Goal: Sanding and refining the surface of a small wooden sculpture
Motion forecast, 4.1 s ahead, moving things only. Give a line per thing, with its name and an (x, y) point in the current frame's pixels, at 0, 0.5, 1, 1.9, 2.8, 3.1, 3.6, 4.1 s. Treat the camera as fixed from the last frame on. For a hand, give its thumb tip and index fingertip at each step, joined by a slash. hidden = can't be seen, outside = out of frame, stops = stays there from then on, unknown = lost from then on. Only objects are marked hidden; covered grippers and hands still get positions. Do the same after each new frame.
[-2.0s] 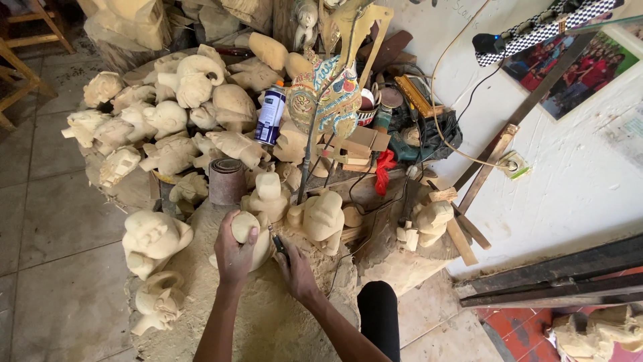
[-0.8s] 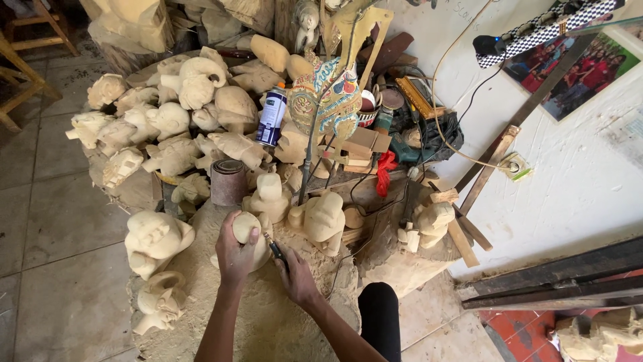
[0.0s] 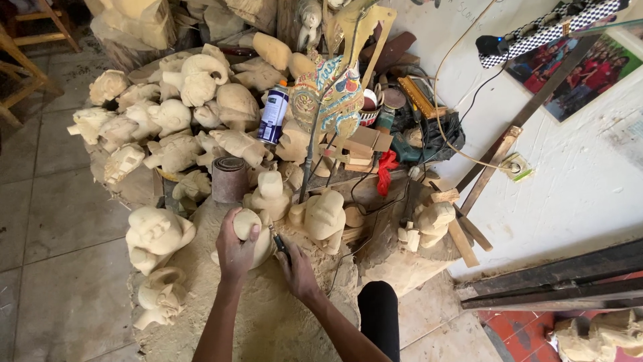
pale wooden head sculpture: (252, 238) (252, 239) (253, 238) (254, 240) (231, 235) (245, 237) (251, 242) (250, 245)
left hand: (256, 224)/(239, 209) (256, 226)/(238, 209) (256, 225)/(238, 209) (257, 228)/(241, 210) (230, 224)/(222, 206) (248, 220)/(240, 205) (248, 215)/(238, 202) (245, 215)/(241, 208)

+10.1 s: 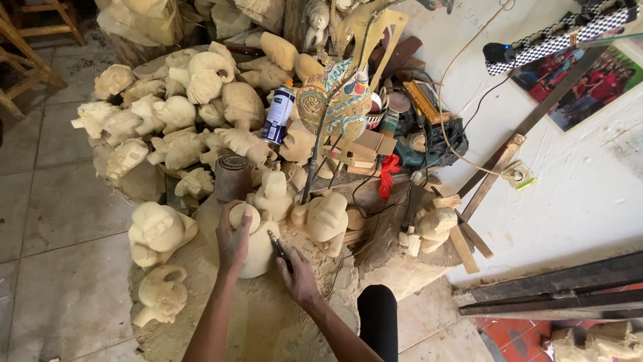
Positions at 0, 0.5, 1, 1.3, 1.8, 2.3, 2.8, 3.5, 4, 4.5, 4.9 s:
right hand: (278, 260)/(281, 239) (277, 261)/(279, 242) (278, 260)/(279, 244) (278, 263)/(277, 245) (277, 261)/(277, 243) (277, 263)/(278, 244) (275, 262)/(277, 245) (275, 264)/(273, 249) (274, 262)/(268, 247) (274, 254)/(275, 233) (273, 257)/(269, 242)

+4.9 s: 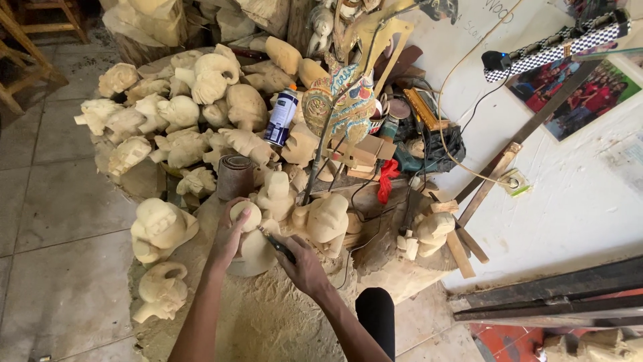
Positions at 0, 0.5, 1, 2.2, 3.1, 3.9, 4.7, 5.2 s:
black pen-style rotary sanding tool: (279, 246) (270, 255) (269, 260) (280, 251) (270, 248) stops
right hand: (277, 255)/(273, 240) (266, 264)/(265, 255) (268, 268)/(262, 256) (280, 259)/(278, 245) (275, 255)/(267, 246) (275, 257)/(270, 250) (271, 258)/(266, 243) (272, 255)/(269, 240)

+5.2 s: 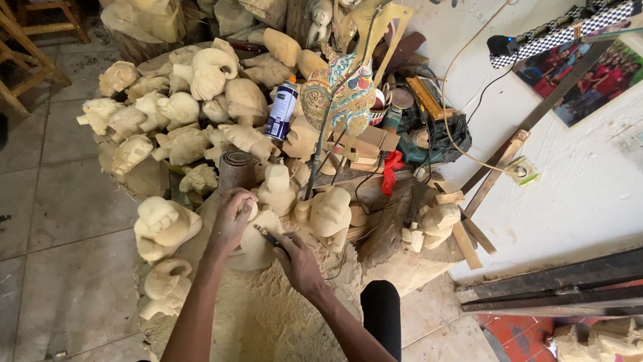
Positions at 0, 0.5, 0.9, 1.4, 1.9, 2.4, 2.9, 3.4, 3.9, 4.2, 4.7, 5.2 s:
black pen-style rotary sanding tool: (272, 239) (275, 236) (278, 230) (278, 231) (287, 226) (283, 229) (288, 226) (286, 226) (287, 228) (285, 233) (289, 230) (289, 229)
left hand: (250, 202)/(256, 202) (251, 203)/(256, 202) (251, 203)/(256, 202) (252, 203)/(258, 202) (257, 207)/(261, 207) (254, 207)/(260, 206) (254, 206)/(259, 206) (256, 208)/(262, 206) (261, 212)/(266, 211) (260, 211)/(264, 211) (257, 210)/(263, 209) (255, 208)/(261, 206)
right hand: (273, 250)/(270, 235) (275, 247)/(273, 231) (278, 241)/(275, 227) (278, 242)/(276, 228) (285, 232)/(283, 223) (282, 235)/(279, 225) (284, 232)/(280, 219) (282, 234)/(280, 224) (285, 234)/(284, 225) (280, 238)/(279, 231) (282, 237)/(280, 226) (284, 235)/(284, 225)

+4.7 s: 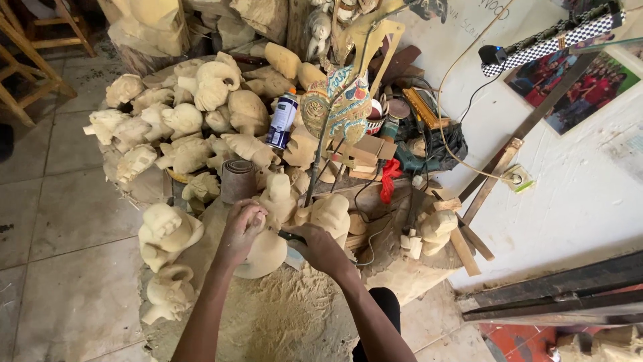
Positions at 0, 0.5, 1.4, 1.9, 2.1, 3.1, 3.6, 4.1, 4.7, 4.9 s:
black pen-style rotary sanding tool: (289, 235) (290, 235) (291, 245) (299, 244) (299, 242) (288, 249) (301, 243) (296, 247) stops
left hand: (259, 216)/(265, 215) (257, 214)/(263, 212) (261, 216)/(260, 208) (271, 222)/(266, 203) (272, 228)/(265, 207) (264, 227)/(264, 218) (258, 222)/(257, 212) stops
right hand: (283, 241)/(281, 231) (285, 240)/(285, 230) (291, 250)/(288, 234) (296, 248)/(294, 232) (297, 247)/(297, 231) (285, 255)/(286, 239) (300, 247)/(299, 231) (296, 251)/(295, 235) (293, 254)/(289, 241) (295, 252)/(290, 243)

